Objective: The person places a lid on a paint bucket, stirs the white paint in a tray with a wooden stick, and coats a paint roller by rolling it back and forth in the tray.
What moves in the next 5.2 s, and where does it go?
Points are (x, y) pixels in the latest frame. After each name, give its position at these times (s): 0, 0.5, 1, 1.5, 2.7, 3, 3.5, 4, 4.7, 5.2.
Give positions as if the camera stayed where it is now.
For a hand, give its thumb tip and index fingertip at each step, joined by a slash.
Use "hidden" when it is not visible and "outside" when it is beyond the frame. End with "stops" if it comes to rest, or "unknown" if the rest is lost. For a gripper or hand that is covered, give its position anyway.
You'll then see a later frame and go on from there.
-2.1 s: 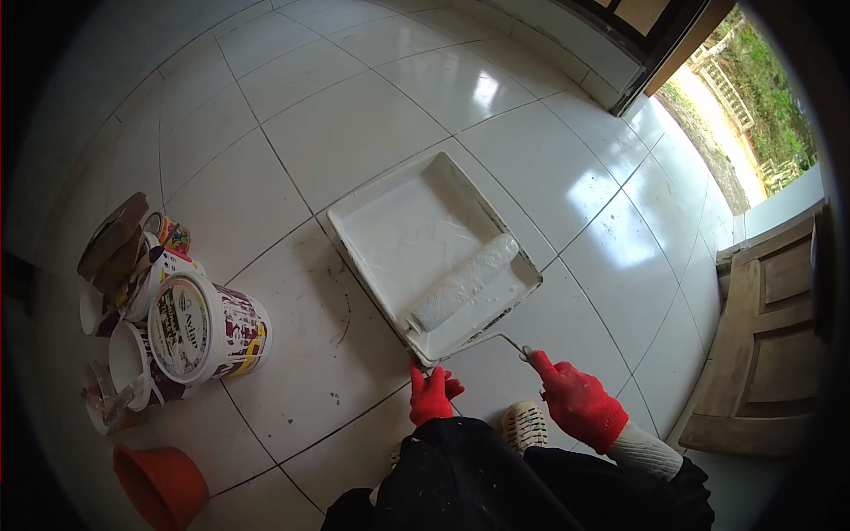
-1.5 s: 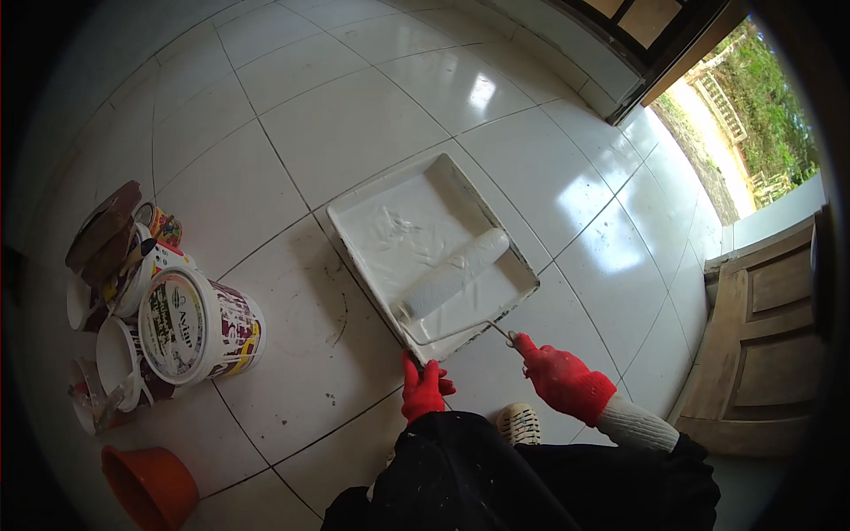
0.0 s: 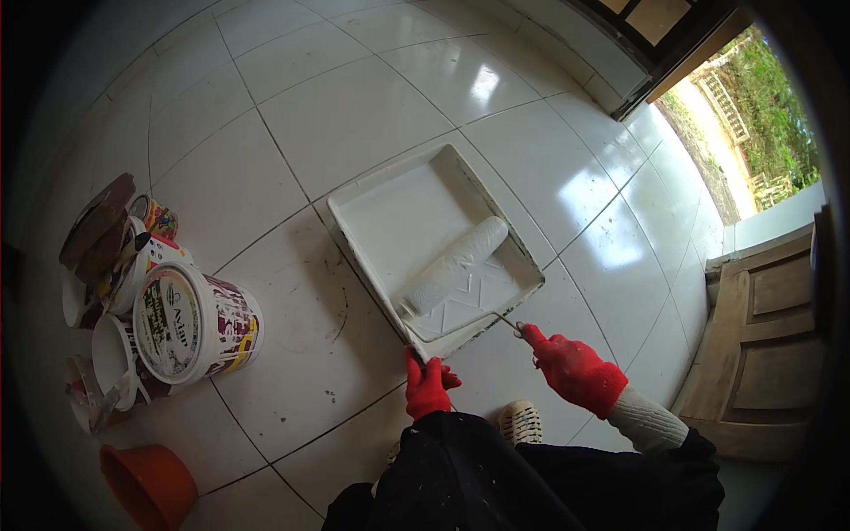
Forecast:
paint roller with white sleeve: (456, 267) (426, 233) (447, 213) (471, 280) (412, 217) (410, 214) (409, 193) (408, 204) (449, 269) (468, 300)
right hand: (545, 357)/(529, 328) (519, 315)/(505, 285) (549, 343)/(542, 301) (571, 371)/(546, 360) (489, 299)/(479, 294) (488, 294)/(476, 294) (479, 277)/(468, 279) (487, 283)/(478, 289) (548, 350)/(531, 338) (571, 372)/(555, 373)

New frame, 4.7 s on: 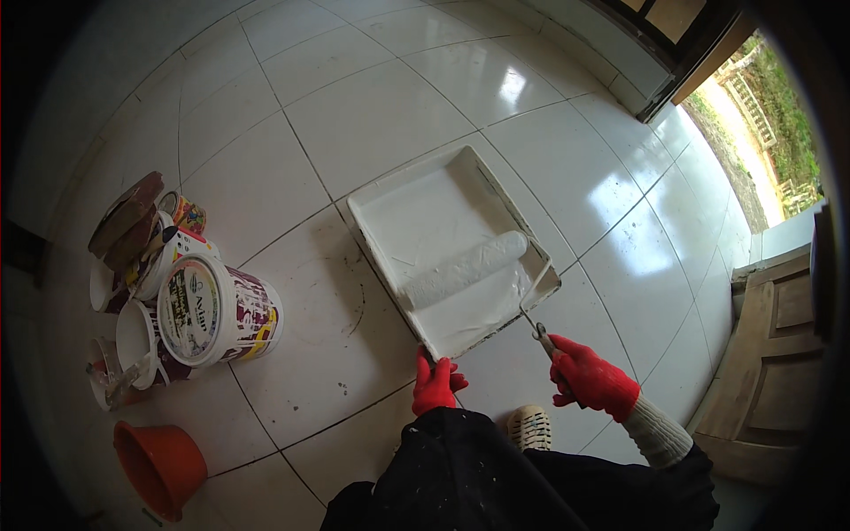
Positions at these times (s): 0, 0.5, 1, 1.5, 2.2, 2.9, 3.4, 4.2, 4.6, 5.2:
paint roller with white sleeve: (465, 269) (484, 300) (458, 261) (462, 265) (468, 277) (446, 244) (440, 229) (427, 200) (430, 189) (425, 190)
right hand: (559, 355)/(545, 342) (582, 380)/(567, 379) (546, 344)/(538, 347) (557, 342)/(548, 349) (559, 360)/(552, 364) (531, 328)/(521, 334) (515, 310)/(508, 318) (490, 278)/(486, 290) (484, 264)/(478, 277) (485, 266)/(481, 277)

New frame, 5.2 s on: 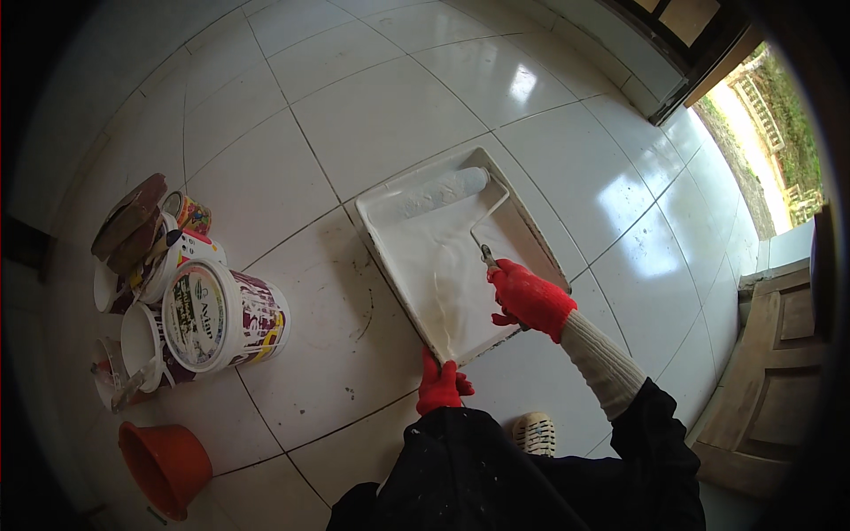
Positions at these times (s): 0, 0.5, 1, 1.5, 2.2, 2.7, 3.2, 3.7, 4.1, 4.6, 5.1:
paint roller with white sleeve: (437, 194) (444, 221) (443, 217) (474, 189) (472, 169) (489, 181) (488, 155) (459, 189) (509, 164) (447, 176) (497, 175)
right hand: (496, 273)/(492, 284) (514, 295)/(510, 300) (507, 307)/(503, 311) (535, 289)/(533, 276) (525, 271)/(523, 252) (551, 284)/(549, 266) (542, 256)/(542, 245) (530, 294)/(527, 271) (563, 269)/(560, 249) (518, 282)/(516, 262) (558, 281)/(556, 257)

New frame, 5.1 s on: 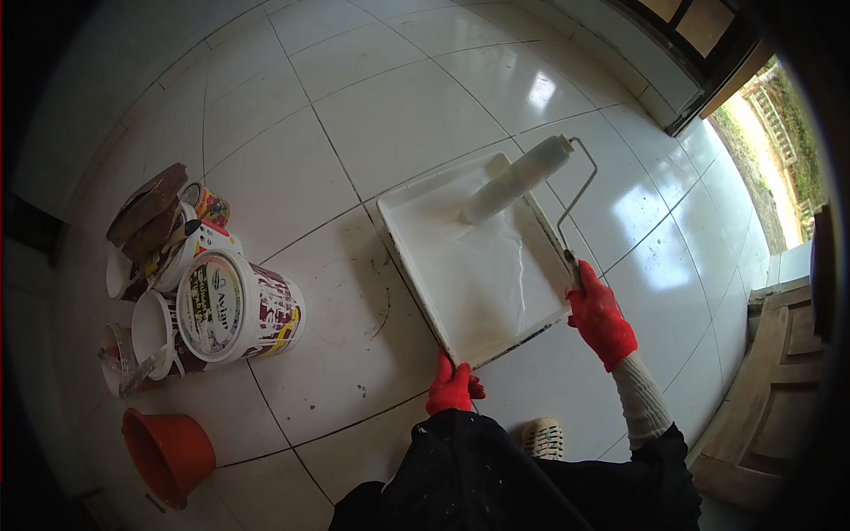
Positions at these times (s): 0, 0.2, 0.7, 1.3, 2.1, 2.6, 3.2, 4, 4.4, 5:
paint roller with white sleeve: (517, 181) (519, 171) (491, 208) (472, 236) (456, 205) (456, 204) (481, 258) (513, 321) (482, 265) (512, 307)
right hand: (573, 288)/(572, 264) (567, 276)/(565, 256) (556, 310)/(549, 300) (542, 332)/(532, 331) (512, 290)/(508, 299) (509, 286)/(506, 296) (558, 346)/(546, 349) (598, 395)/(587, 404) (555, 349)/(553, 359) (595, 388)/(587, 400)

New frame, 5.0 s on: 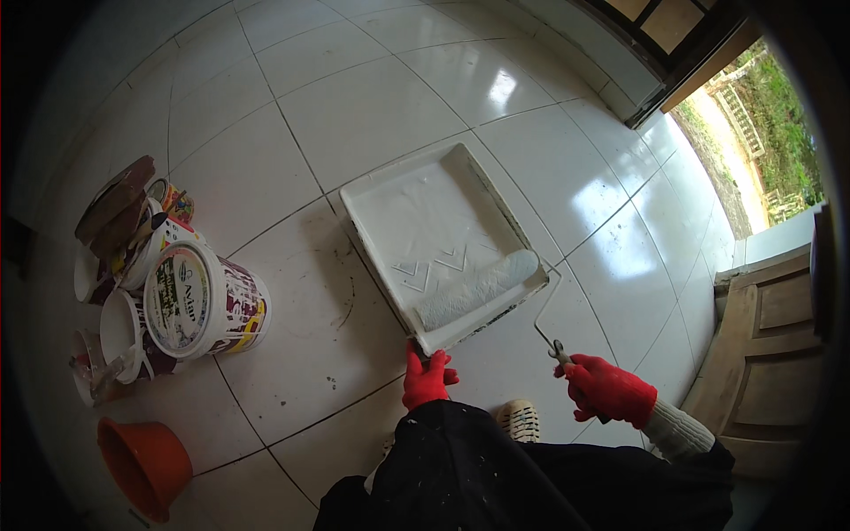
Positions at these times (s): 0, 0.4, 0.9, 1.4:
paint roller with white sleeve: (478, 289) (460, 277) (445, 238) (481, 303)
right hand: (567, 364)/(560, 377) (541, 352)/(542, 363) (529, 317)/(525, 330) (565, 379)/(564, 392)

